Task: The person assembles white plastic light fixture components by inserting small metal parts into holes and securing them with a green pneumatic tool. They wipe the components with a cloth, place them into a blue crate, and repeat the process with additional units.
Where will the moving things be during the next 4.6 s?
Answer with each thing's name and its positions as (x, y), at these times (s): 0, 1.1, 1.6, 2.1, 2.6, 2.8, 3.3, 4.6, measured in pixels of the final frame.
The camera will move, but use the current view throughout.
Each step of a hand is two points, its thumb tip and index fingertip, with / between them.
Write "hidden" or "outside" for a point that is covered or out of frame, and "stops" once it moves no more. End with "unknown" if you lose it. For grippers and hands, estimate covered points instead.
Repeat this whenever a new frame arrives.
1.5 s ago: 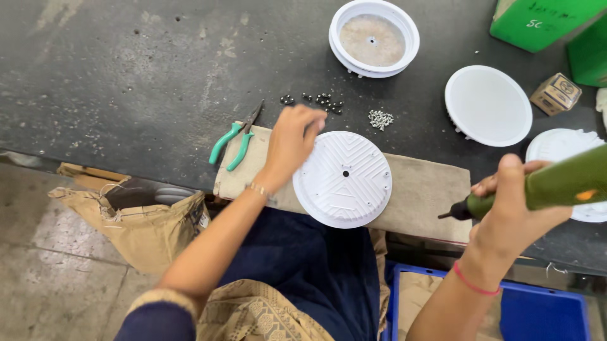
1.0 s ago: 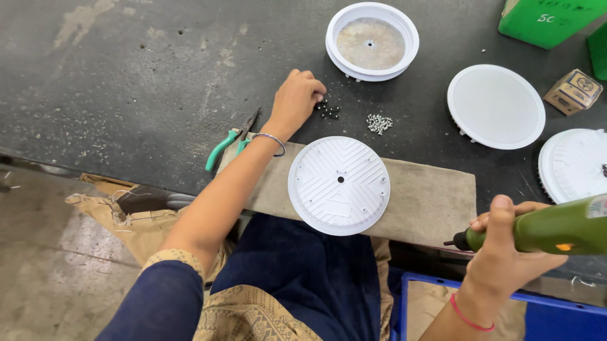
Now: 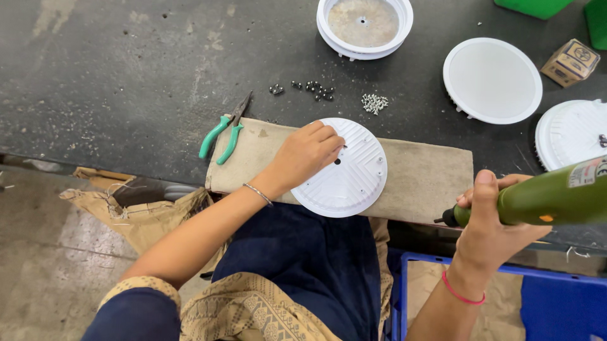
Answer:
green pneumatic screwdriver: (545, 199) (546, 185) (490, 100) (482, 103) (485, 105) (480, 105) (482, 94) (477, 96)
small black metal clip: (342, 147) (356, 162) (360, 161) (359, 161) (360, 162) (359, 162) stops
left hand: (339, 154)/(341, 145) (337, 183)/(353, 161) (347, 183)/(360, 158) (347, 185)/(359, 157) (350, 186)/(360, 160) (349, 185)/(359, 160) (356, 162)/(354, 157) (352, 173)/(358, 156)
right hand: (484, 172)/(497, 182) (474, 164)/(496, 169) (411, 95)/(423, 103) (407, 97)/(418, 104) (409, 96)/(418, 103) (407, 99)/(415, 106) (411, 88)/(416, 103) (405, 90)/(411, 104)

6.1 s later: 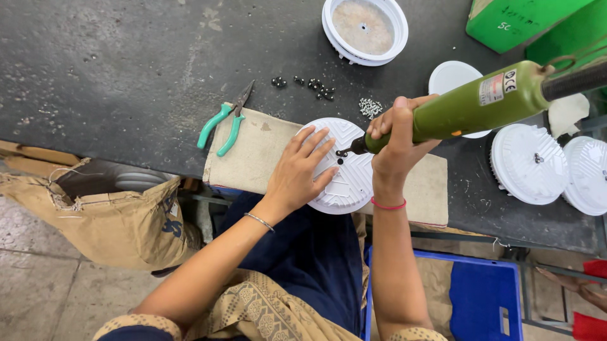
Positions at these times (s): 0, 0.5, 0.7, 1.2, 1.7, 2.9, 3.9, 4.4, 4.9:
green pneumatic screwdriver: (455, 112) (444, 112) (429, 107) (481, 83) (467, 26) (467, 26) (467, 26) hidden hidden
white round fixture housing: (336, 165) (336, 165) (336, 165) (336, 165) (328, 161) (334, 166) (341, 161) (349, 159) (349, 159)
small black metal clip: (341, 153) (341, 153) (341, 153) (341, 153) (334, 142) hidden hidden hidden hidden
brown paper sack: (119, 225) (119, 225) (119, 225) (119, 225) (119, 225) (119, 225) (119, 225) (86, 227) (74, 232)
left hand: (334, 171)/(332, 140) (335, 172)/(330, 134) (333, 170)/(327, 130) (302, 194)/(296, 189) (308, 192)/(313, 180) (290, 189)/(299, 181) (284, 201)/(298, 192) (182, 193)/(144, 164) (106, 198)/(100, 202)
right hand: (402, 100)/(407, 109) (391, 101)/(398, 111) (381, 100)/(389, 107) (465, 143)/(423, 116) (384, 146)/(374, 145) (369, 181)/(382, 158) (419, 153)/(425, 148) (362, 216)/(349, 210) (284, 252)/(273, 244)

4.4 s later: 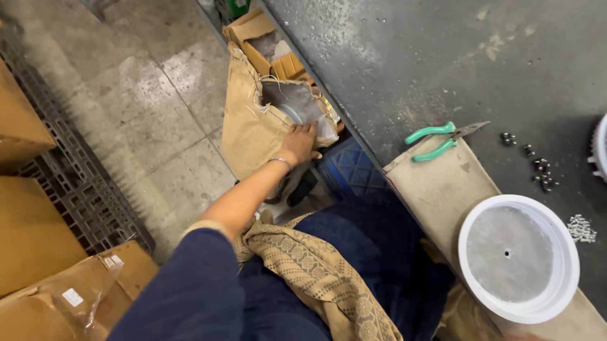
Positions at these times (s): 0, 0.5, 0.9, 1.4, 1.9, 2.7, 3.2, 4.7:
brown paper sack: (261, 128) (250, 125) (264, 163) (253, 162) (259, 168) (256, 168) (260, 171) (272, 146)
stack of white diffuser discs: hidden hidden hidden hidden hidden hidden (271, 178) (267, 100)
left hand: (325, 155)/(321, 114) (281, 117)/(274, 116) (310, 192)/(313, 185) (304, 189)/(314, 193) (258, 162)/(256, 165) (271, 163)/(270, 164) (244, 163)/(244, 163) (260, 114)/(261, 105)
right hand: (461, 309)/(451, 292) (372, 272)/(366, 256) (331, 195)/(332, 188) (307, 184)/(304, 174) (312, 177)/(306, 168) (316, 186)/(310, 177) (317, 194)/(311, 185) (314, 164)/(329, 147)

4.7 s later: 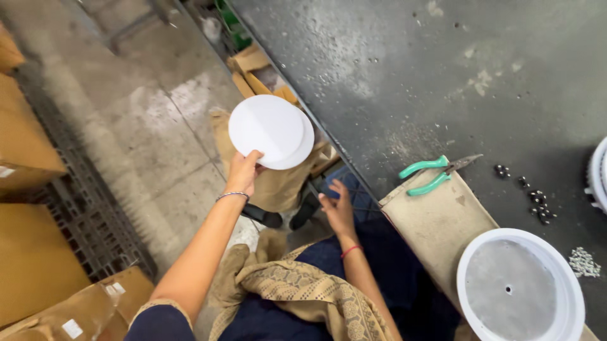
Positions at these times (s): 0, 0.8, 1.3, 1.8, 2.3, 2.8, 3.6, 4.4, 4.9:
stack of white diffuser discs: (271, 132) (385, 96) (429, 97) (444, 114) (464, 137) stops
left hand: (265, 143)/(266, 135) (350, 109)/(356, 93) (407, 78)/(403, 68) unknown
right hand: (318, 190)/(332, 172) (338, 220)/(332, 211) (343, 286)/(338, 273) (371, 311)/(364, 287) outside outside outside outside outside

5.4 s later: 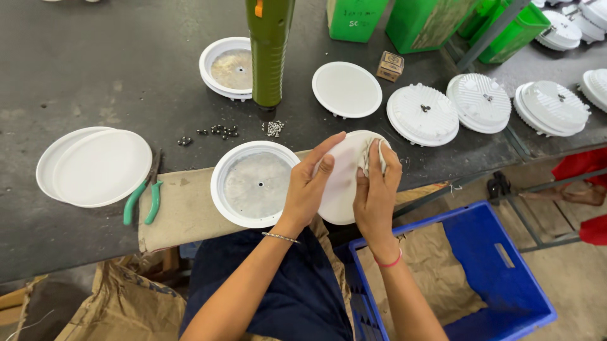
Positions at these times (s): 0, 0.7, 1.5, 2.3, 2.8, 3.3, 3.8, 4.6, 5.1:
white diffuser disc: (353, 177) (348, 183) (342, 172) (359, 209) (382, 204) (374, 196) (272, 196) (229, 203) (222, 185)
cream wiping cloth: (372, 157) (339, 167) (359, 194) (413, 200) (391, 236) (372, 268) (386, 158) (372, 147) (372, 147)
left hand: (332, 157)/(341, 138) (323, 159)/(334, 142) (331, 161)/(337, 138) (322, 168)/(329, 156) (333, 168)/(341, 154) (322, 167)/(325, 151) (220, 182)/(225, 166) (106, 216)/(120, 193) (88, 236)/(75, 226)
right hand: (361, 170)/(374, 143) (344, 188)/(332, 163) (367, 212)/(351, 184) (410, 217)/(402, 192) (380, 224)/(379, 214) (371, 258)/(363, 235) (386, 167)/(399, 143) (277, 204)/(260, 207) (264, 194)/(256, 184)

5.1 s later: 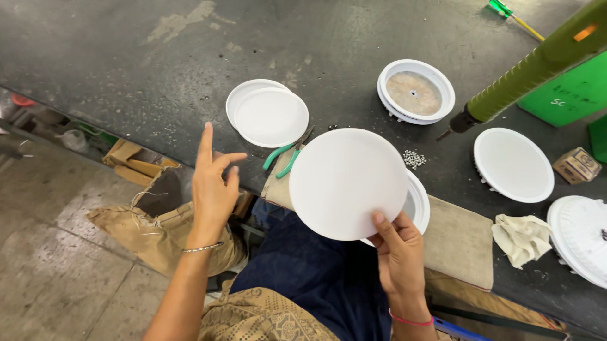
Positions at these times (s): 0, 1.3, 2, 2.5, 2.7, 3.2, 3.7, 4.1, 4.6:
white round fixture housing: (415, 204) (415, 204) (415, 204) (415, 204) (415, 204) (415, 204) (415, 204) (415, 204) (388, 206)
white diffuser disc: (348, 184) (338, 224) (353, 234) (363, 236) (365, 232) (380, 206) stops
left hand: (241, 163)/(240, 151) (309, 216)/(330, 195) (314, 216)/(322, 197) (317, 214)/(325, 199) (322, 214)/(328, 194) (349, 198)/(346, 175) (351, 209)/(347, 179) (323, 184)/(318, 161) (339, 180)/(341, 175)
right hand: (380, 215)/(376, 201) (358, 256)/(366, 242) (390, 270)/(392, 257) (398, 271)/(401, 259) (402, 265)/(411, 249) (420, 228)/(423, 219) (418, 230)/(423, 220) (440, 250)/(444, 239) (423, 248)/(413, 234)

